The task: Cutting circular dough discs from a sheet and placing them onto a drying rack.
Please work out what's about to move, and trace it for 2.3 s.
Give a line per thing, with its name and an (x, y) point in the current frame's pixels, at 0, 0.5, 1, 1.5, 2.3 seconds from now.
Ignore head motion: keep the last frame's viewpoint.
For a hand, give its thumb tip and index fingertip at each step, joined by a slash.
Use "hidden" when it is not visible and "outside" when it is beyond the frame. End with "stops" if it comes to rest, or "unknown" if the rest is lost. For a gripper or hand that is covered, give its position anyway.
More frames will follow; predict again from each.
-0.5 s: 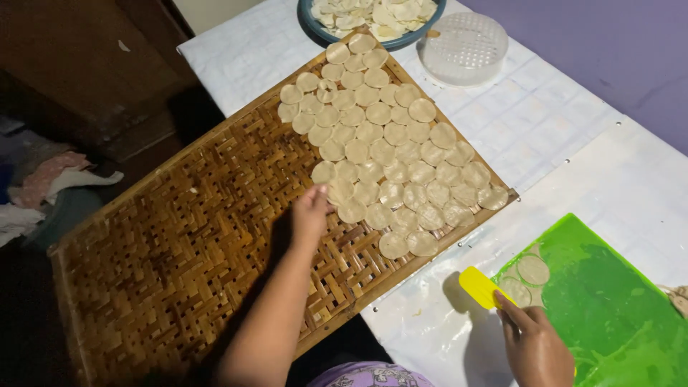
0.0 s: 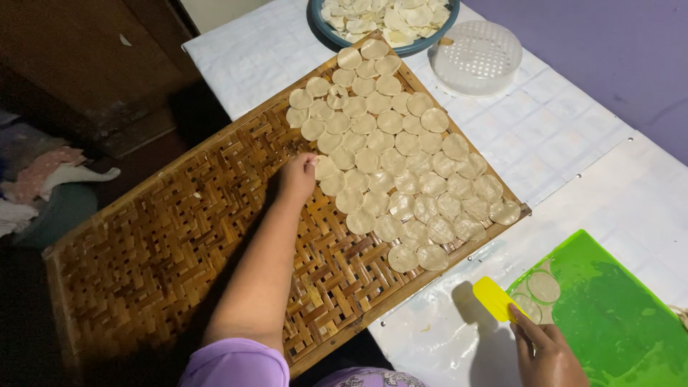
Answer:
yellow plastic spatula: (499, 301) (544, 301) (575, 322) (570, 313) (518, 296)
round dough disc: (544, 286) (544, 286) (544, 286) (544, 286) (471, 277)
left hand: (312, 165)/(315, 160) (311, 162)/(304, 137) (426, 269)/(441, 255) (438, 303)/(455, 289) (457, 254)/(478, 267)
right hand: (518, 334)/(514, 313) (559, 332)/(562, 316) (582, 345)/(578, 329) (581, 329)/(579, 321) (547, 327)/(532, 302)

